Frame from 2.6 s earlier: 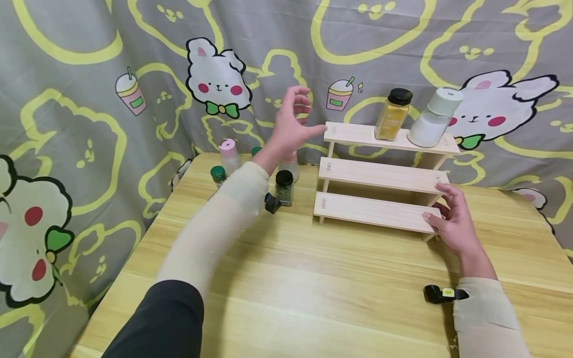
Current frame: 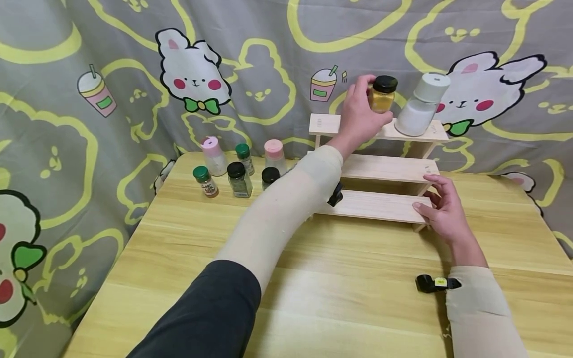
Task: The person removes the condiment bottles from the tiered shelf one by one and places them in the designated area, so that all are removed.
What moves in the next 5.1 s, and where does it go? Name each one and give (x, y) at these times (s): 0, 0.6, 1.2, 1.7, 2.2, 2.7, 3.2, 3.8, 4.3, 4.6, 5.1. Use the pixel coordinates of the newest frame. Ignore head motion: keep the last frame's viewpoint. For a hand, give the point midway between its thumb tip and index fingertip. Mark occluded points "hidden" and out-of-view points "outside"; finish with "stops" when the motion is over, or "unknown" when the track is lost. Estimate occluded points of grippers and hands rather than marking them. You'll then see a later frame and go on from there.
black-capped jar of yellow spice: (381, 102) (373, 100) (363, 94) (350, 87) (327, 82) (296, 85) (264, 96) (223, 108) (197, 122) (183, 132) (173, 154)
left hand: (387, 94) (379, 92) (370, 86) (358, 78) (334, 74) (303, 77) (270, 86) (226, 99) (198, 114) (185, 124) (173, 147)

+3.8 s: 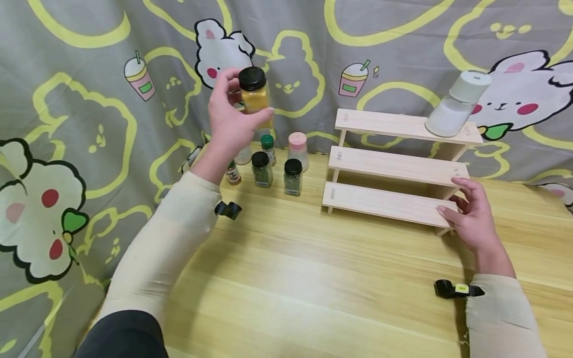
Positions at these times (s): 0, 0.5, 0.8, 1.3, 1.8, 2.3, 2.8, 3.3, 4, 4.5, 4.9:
black-capped jar of yellow spice: (256, 98) (230, 110) (217, 119) (205, 141) (207, 155) (211, 168) (214, 176) (216, 185) (217, 194) stops
left hand: (260, 90) (232, 103) (219, 113) (206, 134) (206, 150) (210, 165) (213, 174) (217, 184) (217, 191) stops

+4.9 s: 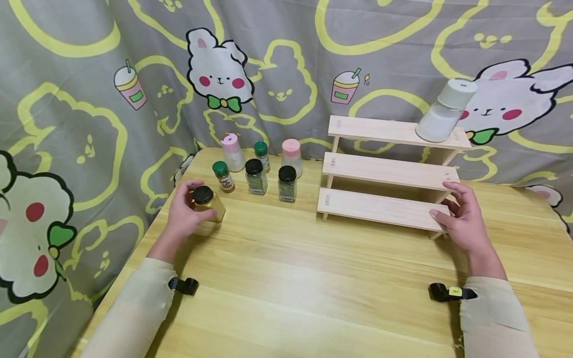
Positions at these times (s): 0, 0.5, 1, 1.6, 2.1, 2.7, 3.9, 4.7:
left hand: (208, 198) (203, 186) (209, 172) (224, 156) (252, 146) (279, 137) (346, 115) (408, 103)

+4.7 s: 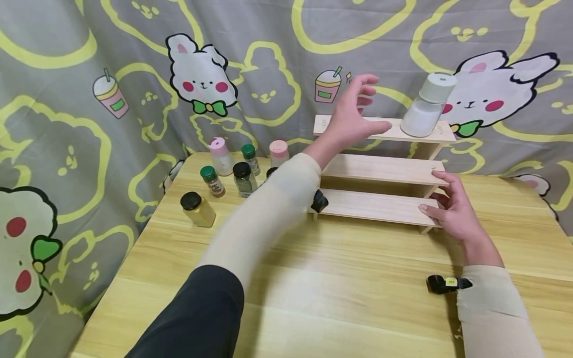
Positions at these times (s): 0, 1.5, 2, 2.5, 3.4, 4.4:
white shaker with pale green cap: (428, 105) (431, 104) (430, 104) (426, 95) (380, 66) (291, 90)
left hand: (387, 99) (435, 99) (435, 100) (430, 92) (383, 64) (294, 85)

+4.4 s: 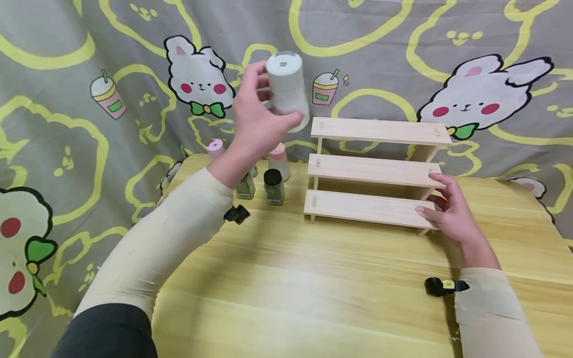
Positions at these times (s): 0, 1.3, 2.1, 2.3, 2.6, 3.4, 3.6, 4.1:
white shaker with pale green cap: (288, 92) (227, 166) (229, 193) (229, 197) (230, 201) (232, 207) stops
left hand: (291, 87) (226, 164) (228, 191) (228, 194) (229, 198) (231, 205) stops

